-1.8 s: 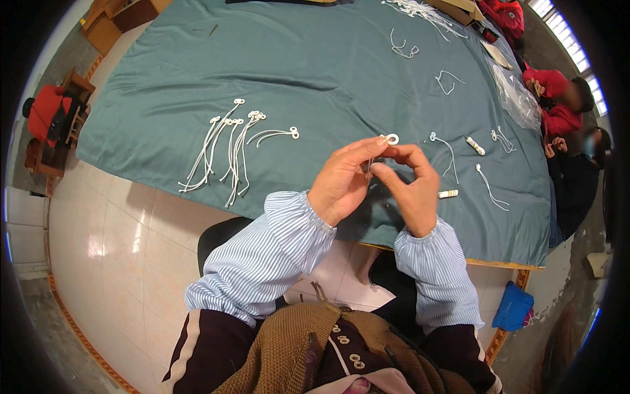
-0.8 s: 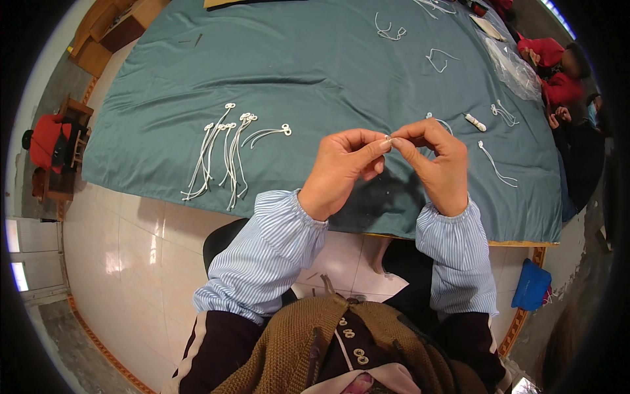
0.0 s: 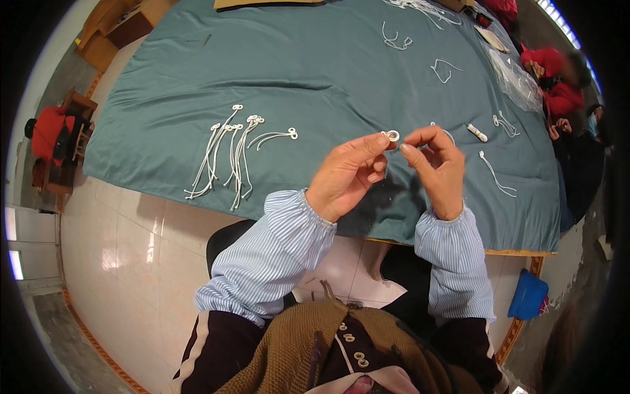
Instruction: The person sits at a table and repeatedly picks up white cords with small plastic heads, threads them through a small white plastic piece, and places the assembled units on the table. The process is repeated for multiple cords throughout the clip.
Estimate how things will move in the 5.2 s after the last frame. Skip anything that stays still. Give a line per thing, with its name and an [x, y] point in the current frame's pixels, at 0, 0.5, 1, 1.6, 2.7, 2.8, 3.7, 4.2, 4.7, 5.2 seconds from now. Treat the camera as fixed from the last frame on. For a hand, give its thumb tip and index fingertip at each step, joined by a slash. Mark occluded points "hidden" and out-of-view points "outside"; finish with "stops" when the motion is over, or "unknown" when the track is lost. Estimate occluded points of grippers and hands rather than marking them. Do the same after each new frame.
white cord with plastic ring piece: [391, 138] [391, 127] [392, 129] [391, 131] [380, 125] [379, 124] [407, 167] [403, 158] [400, 167] [393, 149]
left hand: [381, 135]/[393, 142] [382, 126]/[391, 132] [384, 128]/[393, 131] [387, 129]/[393, 131] [374, 126]/[382, 130] [372, 125]/[380, 129] [396, 167]/[401, 170] [398, 167]/[397, 162] [392, 167]/[394, 175] [386, 153]/[391, 156]
right hand: [403, 147]/[406, 143] [389, 148]/[396, 148] [388, 153]/[392, 145] [403, 141]/[409, 133] [379, 151]/[384, 145] [380, 148]/[384, 144] [443, 150]/[438, 146] [426, 144]/[414, 145] [420, 138]/[411, 137] [404, 153]/[402, 152]

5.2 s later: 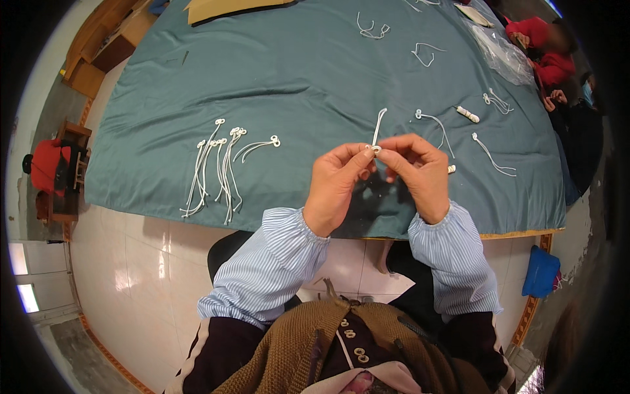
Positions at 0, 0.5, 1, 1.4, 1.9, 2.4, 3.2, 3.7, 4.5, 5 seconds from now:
white cord with plastic ring piece: [376, 145] [377, 142] [383, 151] [381, 157] [375, 152] [367, 150] [369, 158] [366, 150] [372, 140] [373, 137]
left hand: [368, 150]/[375, 152] [371, 151]/[376, 147] [377, 161]/[379, 158] [376, 165]/[378, 164] [364, 157]/[375, 161] [354, 150]/[367, 154] [361, 156]/[372, 164] [362, 150]/[365, 149] [364, 148]/[364, 141] [364, 145]/[365, 138]
right hand: [387, 148]/[386, 146] [390, 141]/[385, 145] [391, 127]/[379, 127] [384, 131]/[370, 134] [389, 128]/[383, 127] [388, 153]/[390, 147] [385, 159]/[382, 149] [382, 153]/[373, 140] [382, 148]/[382, 135] [382, 144]/[384, 134]

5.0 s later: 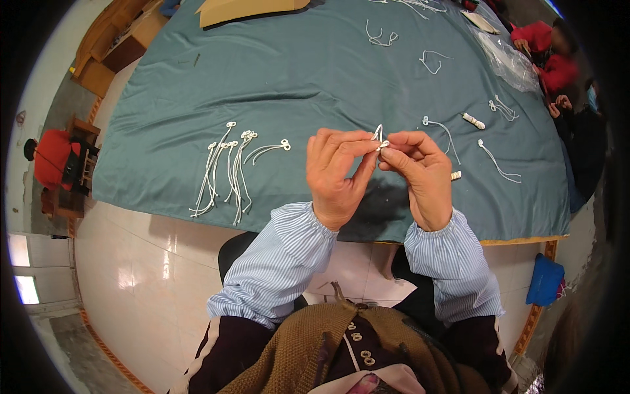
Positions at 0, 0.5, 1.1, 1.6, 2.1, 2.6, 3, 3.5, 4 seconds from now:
white cord with plastic ring piece: [381, 142] [371, 137] [371, 150] [378, 150] [381, 145] [391, 150] [391, 146] [398, 144] [398, 143]
left hand: [372, 149]/[374, 143] [366, 142]/[362, 136] [368, 149]/[374, 142] [377, 150]/[376, 144] [377, 149]/[375, 144] [380, 149]/[391, 156] [383, 142]/[387, 153] [383, 143]/[395, 149] [384, 143]/[397, 148]
right hand: [390, 149]/[392, 139] [389, 155]/[396, 149] [393, 150]/[386, 138] [399, 145]/[392, 144] [386, 159]/[389, 157] [398, 155]/[400, 152] [398, 165]/[400, 159] [404, 155]/[401, 152] [407, 148]/[403, 144]

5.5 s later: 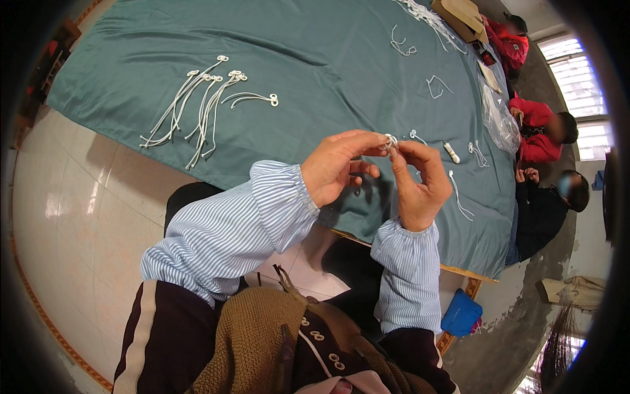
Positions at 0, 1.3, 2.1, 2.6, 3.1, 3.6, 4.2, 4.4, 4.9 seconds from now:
white cord with plastic ring piece: [391, 141] [393, 142] [401, 151] [386, 140] [393, 154] [389, 137] [384, 135] [385, 134] [384, 129]
left hand: [380, 137]/[384, 146] [385, 139]/[386, 147] [392, 152]/[389, 152] [383, 138]/[388, 145] [387, 150]/[388, 156] [379, 140]/[378, 132] [375, 133]/[385, 138] [374, 131]/[385, 138] [372, 126]/[382, 134]
right hand: [398, 152]/[404, 143] [398, 148]/[406, 141] [426, 148]/[422, 139] [398, 148]/[394, 144] [399, 151]/[394, 148] [391, 149]/[387, 151] [380, 153]/[386, 150] [379, 152]/[386, 149] [379, 148]/[384, 147]

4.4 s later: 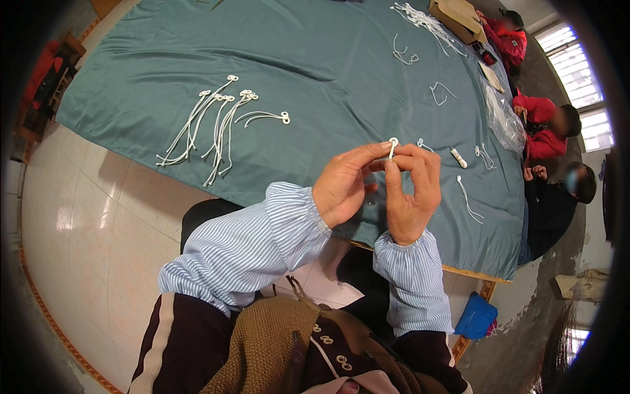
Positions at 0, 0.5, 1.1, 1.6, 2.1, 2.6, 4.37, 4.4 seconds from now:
white cord with plastic ring piece: [393, 146] [392, 142] [389, 148] [391, 153] [379, 151] [384, 158] [388, 145] [389, 145]
left hand: [382, 144]/[393, 150] [380, 139]/[389, 146] [384, 148]/[392, 151] [387, 151]/[393, 154] [374, 146]/[379, 153] [377, 152]/[381, 161] [380, 141]/[384, 147] [380, 142]/[385, 148]
right hand: [388, 164]/[394, 161] [387, 160]/[392, 159] [395, 157]/[404, 148] [400, 152]/[402, 146] [392, 153]/[386, 152] [394, 158]/[387, 161] [396, 170]/[401, 160] [398, 170]/[403, 159]

